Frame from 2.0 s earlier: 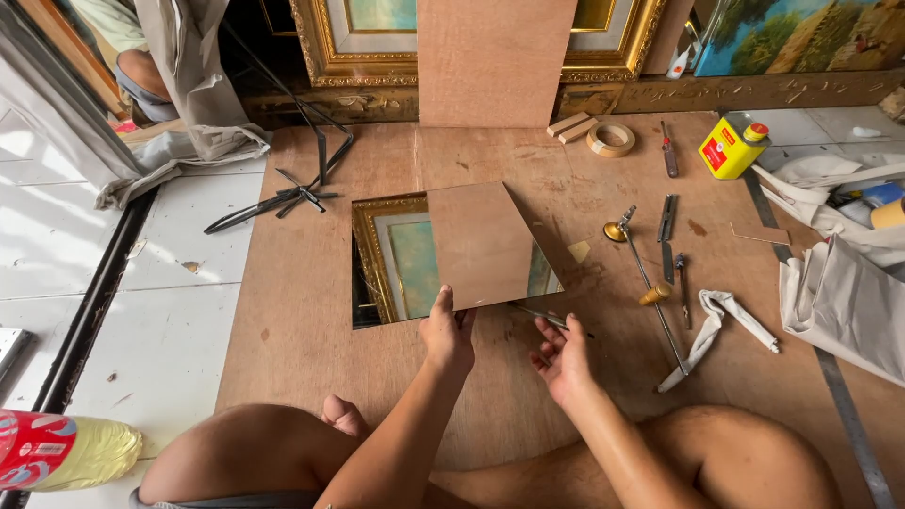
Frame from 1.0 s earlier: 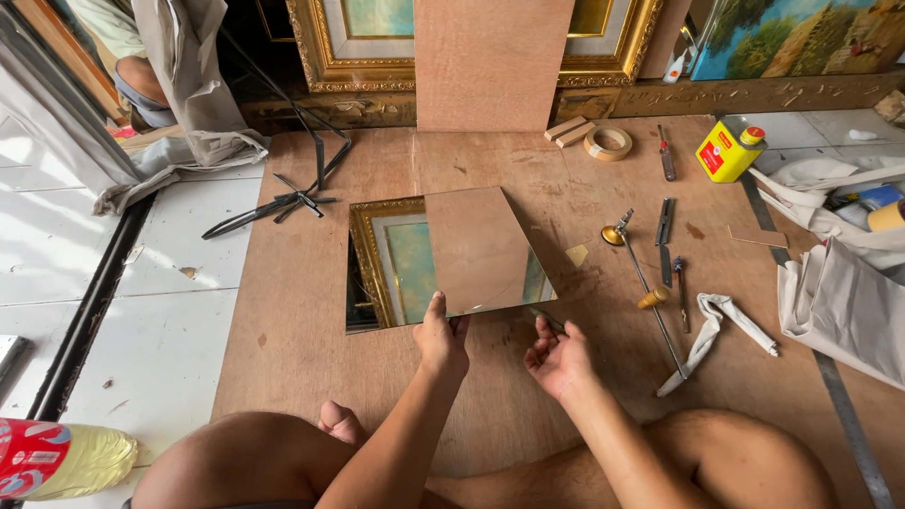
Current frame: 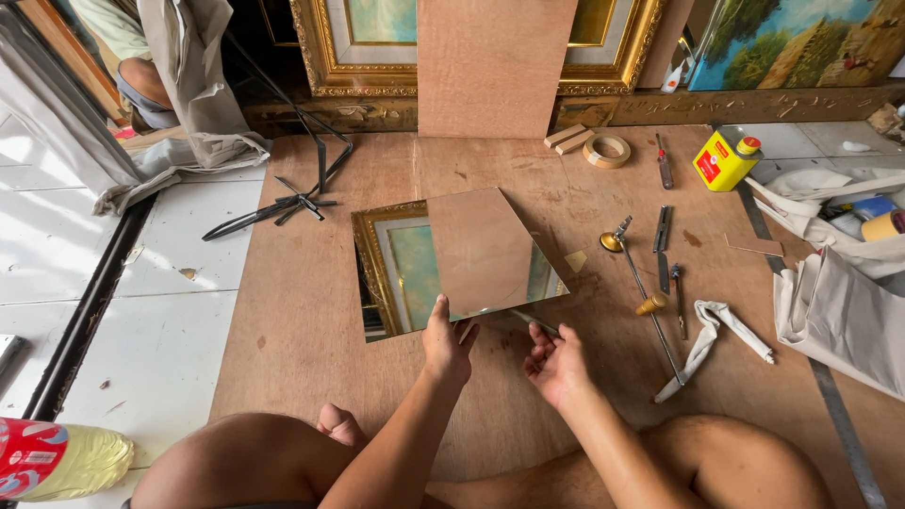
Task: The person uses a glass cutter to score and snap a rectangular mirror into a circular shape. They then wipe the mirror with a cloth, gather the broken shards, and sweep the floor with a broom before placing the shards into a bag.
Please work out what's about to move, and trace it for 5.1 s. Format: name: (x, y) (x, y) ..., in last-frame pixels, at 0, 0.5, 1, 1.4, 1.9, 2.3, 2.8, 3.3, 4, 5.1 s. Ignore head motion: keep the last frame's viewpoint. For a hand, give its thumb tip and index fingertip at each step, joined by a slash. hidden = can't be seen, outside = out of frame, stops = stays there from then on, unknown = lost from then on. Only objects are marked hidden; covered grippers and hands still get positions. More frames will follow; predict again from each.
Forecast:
mirror sheet: (454, 263) (436, 260) (431, 260) (421, 254) (451, 256) (500, 266) (484, 257) (471, 259) (469, 257) (458, 255)
pen-shaped glass cutter: (540, 325) (552, 320) (550, 314) (542, 306) (548, 329) (551, 338) (532, 325) (523, 344) (542, 325) (523, 316)
left hand: (443, 292)/(443, 305) (429, 288)/(428, 306) (434, 291)/(426, 305) (446, 296)/(421, 289) (454, 300)/(436, 285) (459, 306)/(451, 291) (448, 334)/(458, 327) (473, 300)/(476, 300) (448, 292)/(456, 283) (450, 299)/(441, 307)
right hand: (560, 327)/(544, 332) (565, 321)/(550, 324) (561, 312)/(548, 319) (554, 301)/(538, 306) (565, 294)/(559, 290) (566, 273)/(563, 285) (543, 264)/(545, 284) (540, 284)/(534, 289) (573, 314)/(545, 305) (543, 311)/(520, 311)

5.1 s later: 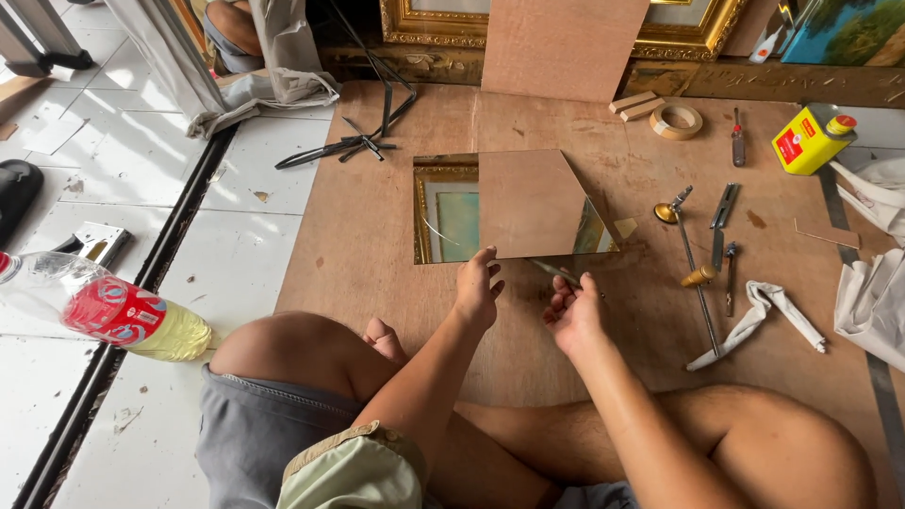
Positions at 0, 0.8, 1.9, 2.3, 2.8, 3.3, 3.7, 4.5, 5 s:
pen-shaped glass cutter: (564, 277) (586, 278) (576, 278) (553, 281) (549, 281) (538, 278) (558, 281) (578, 283) (586, 285)
left hand: (496, 246)/(486, 256) (496, 246)/(488, 256) (472, 240)/(484, 254) (476, 241)/(479, 258) (457, 245)/(473, 258) (468, 256)/(494, 273) (463, 254)/(491, 273) (449, 247)/(477, 264) (480, 241)/(462, 265)
right hand: (586, 274)/(562, 271) (615, 282)/(591, 275) (603, 283)/(579, 277) (579, 286)/(558, 289) (569, 280)/(551, 288) (554, 270)/(532, 282) (584, 282)/(562, 285) (604, 293)/(581, 291) (606, 296)/(583, 290)

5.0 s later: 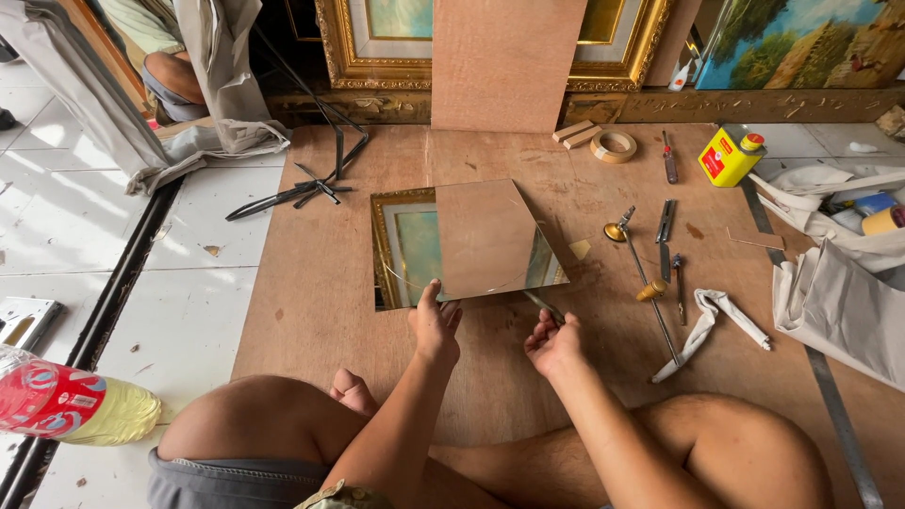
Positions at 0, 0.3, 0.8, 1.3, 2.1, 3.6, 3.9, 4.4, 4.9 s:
mirror sheet: (464, 243) (452, 241) (440, 240) (457, 245) (446, 243) (479, 247) (470, 243) stops
pen-shaped glass cutter: (547, 308) (542, 305) (535, 311) (558, 313) (544, 310) (529, 329) (528, 340) (521, 308) (523, 306)
left hand: (439, 278)/(425, 302) (436, 276)/(420, 294) (450, 281)/(429, 276) (443, 277)/(426, 266) (439, 280)/(420, 270) (498, 318)/(477, 295) (456, 275)/(449, 280) (440, 278)/(436, 288) (441, 279)/(438, 289)
right hand: (567, 317)/(545, 313) (561, 313)/(541, 311) (548, 314)/(536, 321) (580, 317)/(557, 320) (570, 322)/(549, 321) (528, 296)/(522, 279) (527, 301)/(518, 290) (544, 303)/(523, 314) (541, 293)/(520, 301)

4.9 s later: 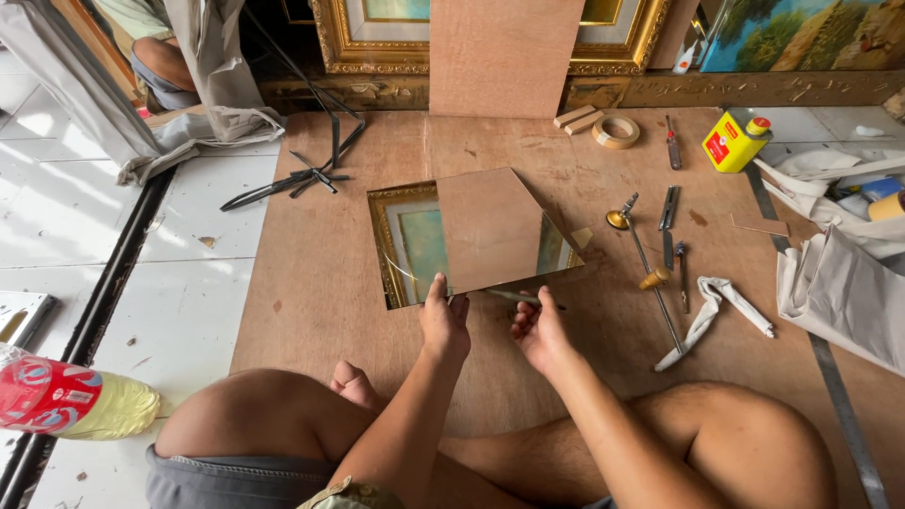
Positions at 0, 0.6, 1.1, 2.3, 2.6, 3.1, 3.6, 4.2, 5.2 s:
pen-shaped glass cutter: (525, 298) (510, 298) (504, 296) (521, 297) (516, 298) (517, 297) (510, 295) (523, 299) (525, 298)
left hand: (440, 273)/(437, 282) (425, 264)/(429, 287) (422, 264)/(430, 284) (411, 265)/(426, 274) (408, 262)/(425, 270) (406, 263)/(422, 270) (408, 263)/(424, 270) (423, 257)/(422, 274) (444, 270)/(424, 273)

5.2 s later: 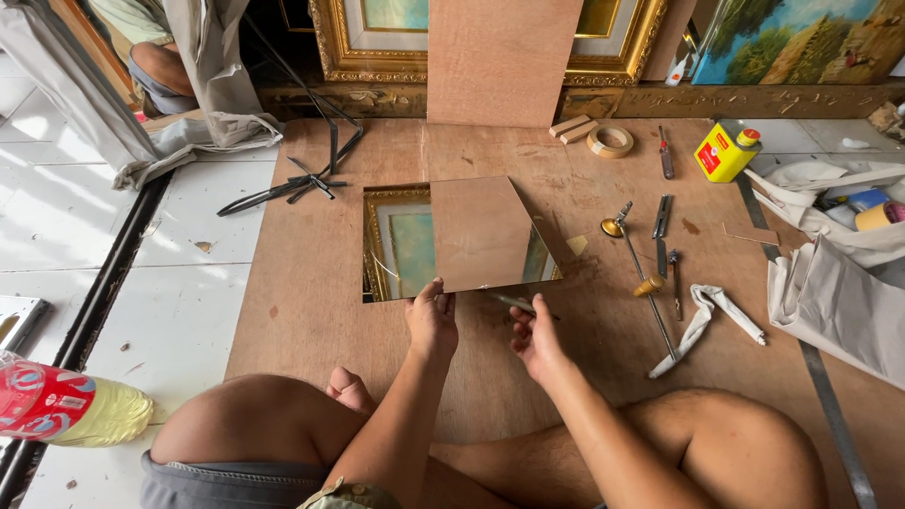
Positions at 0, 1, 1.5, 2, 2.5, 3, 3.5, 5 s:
mirror sheet: (455, 239) (457, 237) (456, 237) (458, 237) (458, 237) (458, 236) (443, 234) (478, 250)
left hand: (442, 276)/(422, 280) (443, 275)/(423, 275) (444, 275)/(422, 275) (445, 274)/(423, 275) (445, 275)/(423, 275) (446, 273)/(424, 272) (424, 268)/(406, 268) (446, 295)/(431, 275)
right hand: (536, 295)/(518, 301) (531, 291)/(514, 299) (536, 295)/(519, 304) (539, 293)/(520, 300) (536, 293)/(520, 300) (522, 292)/(508, 302) (548, 301)/(531, 306) (570, 277)/(551, 274)

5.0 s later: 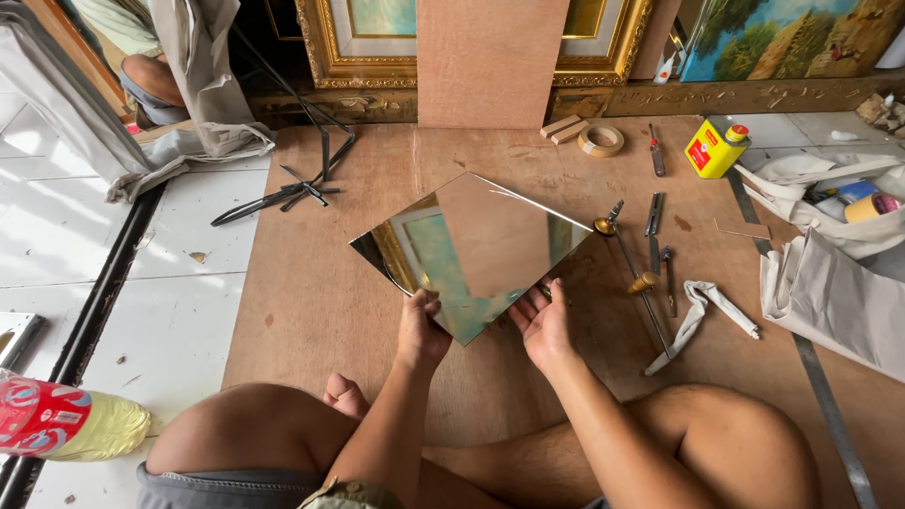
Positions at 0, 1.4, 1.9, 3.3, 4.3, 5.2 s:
left hand: (439, 299)/(423, 279) (424, 310)/(431, 304) (457, 305)/(465, 296) (414, 289)/(411, 306) (394, 284)/(399, 301) (386, 284)/(407, 301)
right hand: (560, 276)/(541, 275) (525, 300)/(513, 304) (520, 318)/(513, 310) (523, 320)/(511, 334) (551, 322)/(530, 326) (537, 312)/(518, 322)

